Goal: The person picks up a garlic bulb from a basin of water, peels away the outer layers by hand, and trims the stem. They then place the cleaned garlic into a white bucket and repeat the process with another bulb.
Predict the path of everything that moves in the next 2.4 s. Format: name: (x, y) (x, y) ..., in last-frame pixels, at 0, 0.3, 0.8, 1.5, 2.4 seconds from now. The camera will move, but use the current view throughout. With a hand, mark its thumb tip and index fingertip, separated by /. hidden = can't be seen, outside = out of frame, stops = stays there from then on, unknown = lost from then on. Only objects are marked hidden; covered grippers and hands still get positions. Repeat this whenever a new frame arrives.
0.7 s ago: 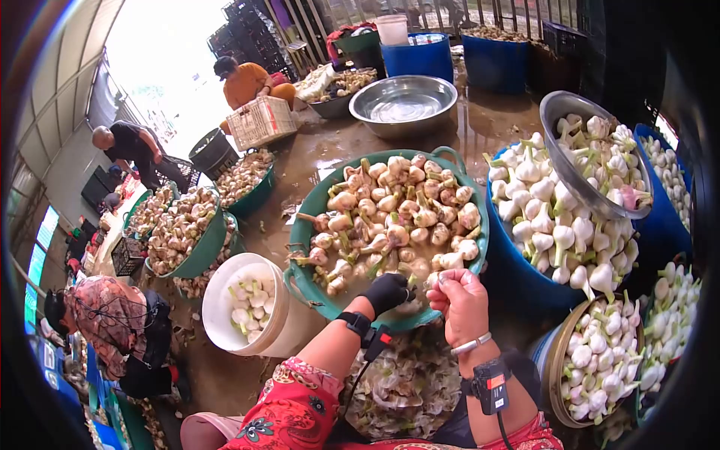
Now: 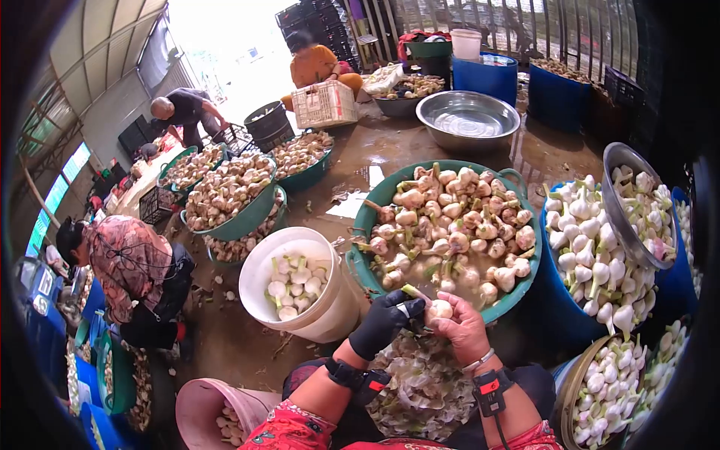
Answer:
left hand: (420, 302)/(426, 301) (412, 302)/(420, 301) (414, 310)/(420, 307) (418, 314)/(424, 307) (426, 325)/(429, 306)

